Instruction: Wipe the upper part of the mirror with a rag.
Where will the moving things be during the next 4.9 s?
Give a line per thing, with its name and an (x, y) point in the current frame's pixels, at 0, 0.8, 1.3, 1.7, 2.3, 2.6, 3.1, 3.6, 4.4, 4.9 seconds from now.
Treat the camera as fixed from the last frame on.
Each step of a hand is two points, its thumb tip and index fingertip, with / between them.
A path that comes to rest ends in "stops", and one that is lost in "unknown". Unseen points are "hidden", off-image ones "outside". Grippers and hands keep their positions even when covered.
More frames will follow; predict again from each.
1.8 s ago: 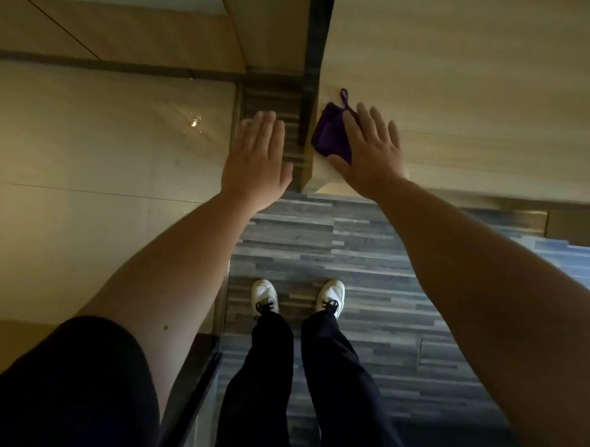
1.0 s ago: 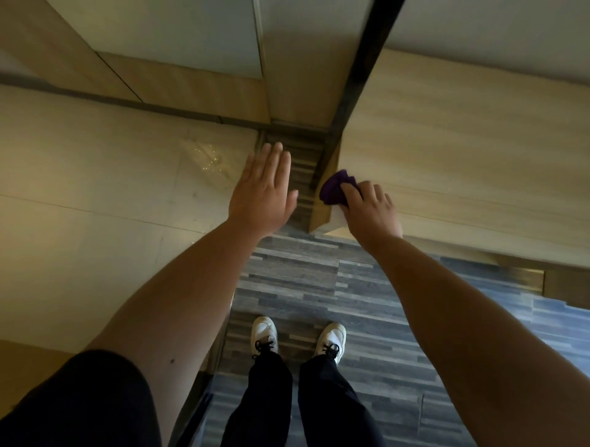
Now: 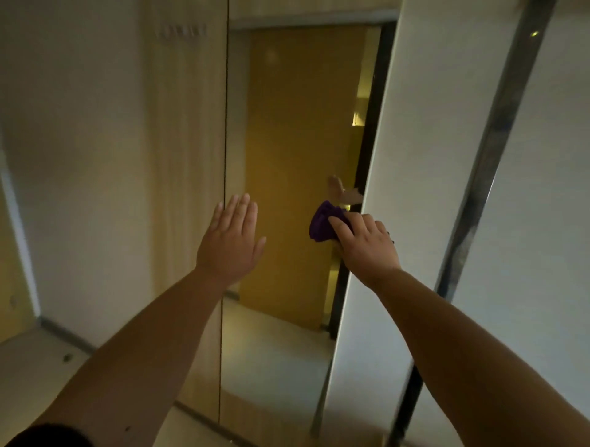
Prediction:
purple rag: (337, 225) (318, 122) (303, 101) (307, 78) (356, 22) (362, 15) (352, 99) (347, 176) (339, 15) (311, 150)
left hand: (261, 235)/(246, 205) (256, 138)/(241, 113) (246, 112)/(236, 91) (258, 79)/(248, 58) (280, 67)/(270, 43) stops
right hand: (340, 239)/(339, 219) (322, 140)/(321, 118) (304, 121)/(302, 96) (304, 93)/(309, 73) (351, 35)/(357, 14) (359, 26)/(360, 4) (346, 110)/(347, 93) (345, 182)/(335, 172) (331, 24)/(333, 5) (308, 162)/(300, 147)

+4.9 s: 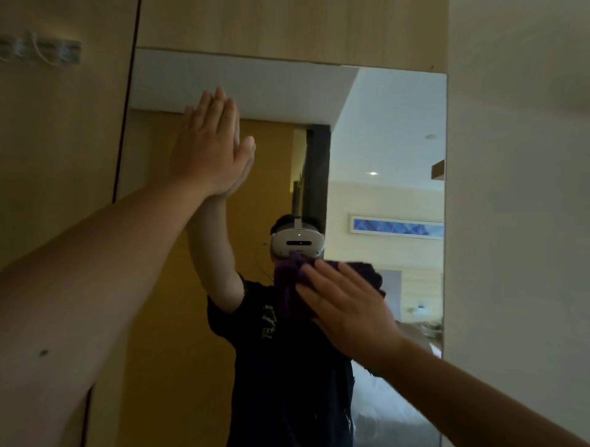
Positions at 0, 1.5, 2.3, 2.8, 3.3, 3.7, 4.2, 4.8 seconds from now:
purple rag: (321, 289) (243, 282) (239, 56) (221, 248) (221, 208) (189, 50) (171, 221) (160, 62)
left hand: (249, 134)/(228, 96) (189, 134)/(180, 101) (152, 140)/(146, 107) (152, 139)/(146, 108) (124, 145)/(103, 112) (109, 151)/(97, 113) (111, 150)/(95, 111) (98, 152)/(92, 114)
right hand: (314, 312)/(299, 283) (231, 310)/(219, 278) (229, 61)/(229, 37) (217, 272)/(203, 243) (220, 233)/(204, 197) (177, 50)/(177, 25) (169, 250)/(149, 215) (156, 78)/(155, 49)

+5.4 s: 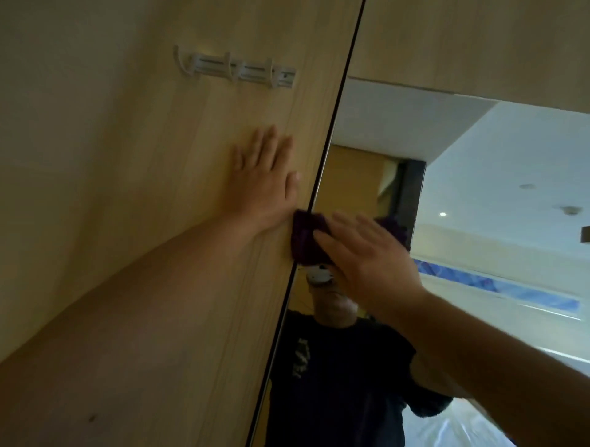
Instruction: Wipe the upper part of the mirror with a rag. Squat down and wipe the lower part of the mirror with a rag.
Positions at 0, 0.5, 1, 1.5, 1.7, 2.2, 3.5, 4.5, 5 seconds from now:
purple rag: (339, 239) (318, 376) (453, 375) outside outside outside outside (469, 346) outside
left hand: (293, 168)/(286, 133) (294, 169)/(285, 134) (316, 312)/(300, 266) (384, 433)/(365, 371) (391, 432)/(361, 367) (383, 429)/(366, 368) (390, 433)/(372, 371) (325, 396)/(313, 339) (325, 397)/(315, 339)
right hand: (333, 265)/(320, 233) (319, 400)/(291, 374) (435, 391)/(427, 351) outside outside outside outside (452, 366)/(444, 323) outside

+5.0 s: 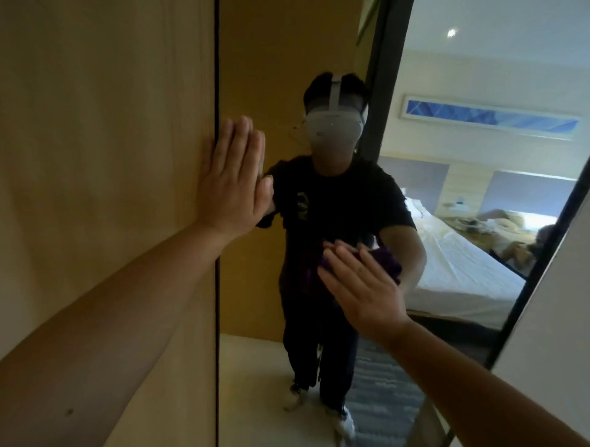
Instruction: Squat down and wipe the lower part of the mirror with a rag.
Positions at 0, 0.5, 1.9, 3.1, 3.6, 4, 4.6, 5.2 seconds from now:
purple rag: (348, 271) (341, 315) (283, 318) (242, 321) (277, 309) (379, 326) (421, 351) (423, 425)
left hand: (268, 172)/(256, 129) (267, 174)/(255, 130) (189, 154)/(167, 110) (186, 152)/(167, 111) (188, 157)/(166, 114) (233, 256)/(220, 215) (303, 356)/(295, 318) (307, 386)/(293, 350)
right hand: (341, 283)/(323, 259) (331, 335)/(312, 313) (286, 336)/(255, 312) (244, 335)/(219, 314) (275, 337)/(246, 304) (374, 340)/(354, 305) (416, 360)/(406, 336) (416, 439)/(415, 407)

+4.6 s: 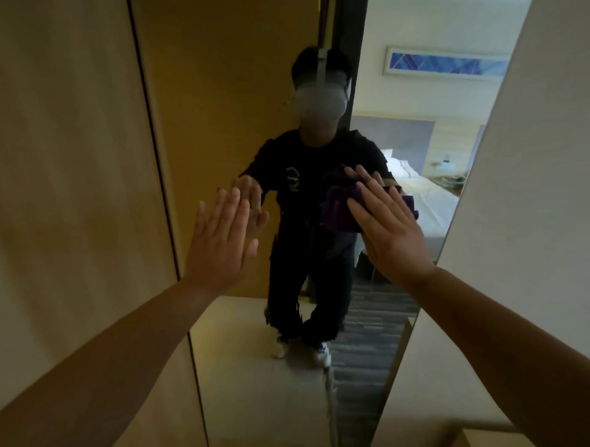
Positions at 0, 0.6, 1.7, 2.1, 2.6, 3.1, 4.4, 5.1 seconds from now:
purple rag: (365, 208) (374, 288) (379, 277) (364, 342) (377, 191) (342, 267) (291, 208) (280, 343)
left hand: (253, 235)/(242, 197) (268, 277)/(250, 244) (269, 279)/(250, 244) (270, 277)/(252, 243) (268, 272)/(252, 241) (268, 277)/(252, 245) (218, 256)/(200, 229) (216, 272)/(200, 237)
right hand: (361, 218)/(350, 196) (368, 302)/(366, 274) (368, 287)/(365, 271) (358, 348)/(347, 334) (368, 199)/(369, 169) (335, 276)/(325, 260) (283, 215)/(275, 194) (272, 351)/(260, 338)

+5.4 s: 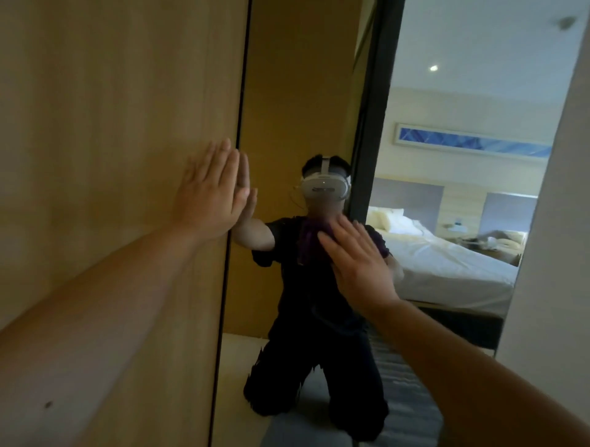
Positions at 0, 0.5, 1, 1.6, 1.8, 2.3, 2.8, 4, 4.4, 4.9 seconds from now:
purple rag: (339, 243) (324, 98) (292, 281) (276, 76) (264, 129) (249, 313) (315, 294) (449, 347) (450, 357) (432, 431)
left hand: (246, 185)/(232, 150) (221, 186)/(204, 154) (218, 185)/(203, 152) (215, 186)/(206, 155) (212, 184)/(205, 154) (212, 184)/(204, 154) (211, 189)/(198, 158) (298, 342)/(295, 308) (308, 352)/(301, 321) (308, 353)/(300, 320)
right hand: (332, 259)/(322, 230) (316, 111)/(307, 77) (281, 301)/(265, 274) (271, 90)/(260, 56) (267, 151)/(249, 117) (246, 334)/(225, 309) (309, 311)/(295, 283) (448, 350)/(436, 332) (443, 360)/(438, 342) (425, 438)/(416, 418)

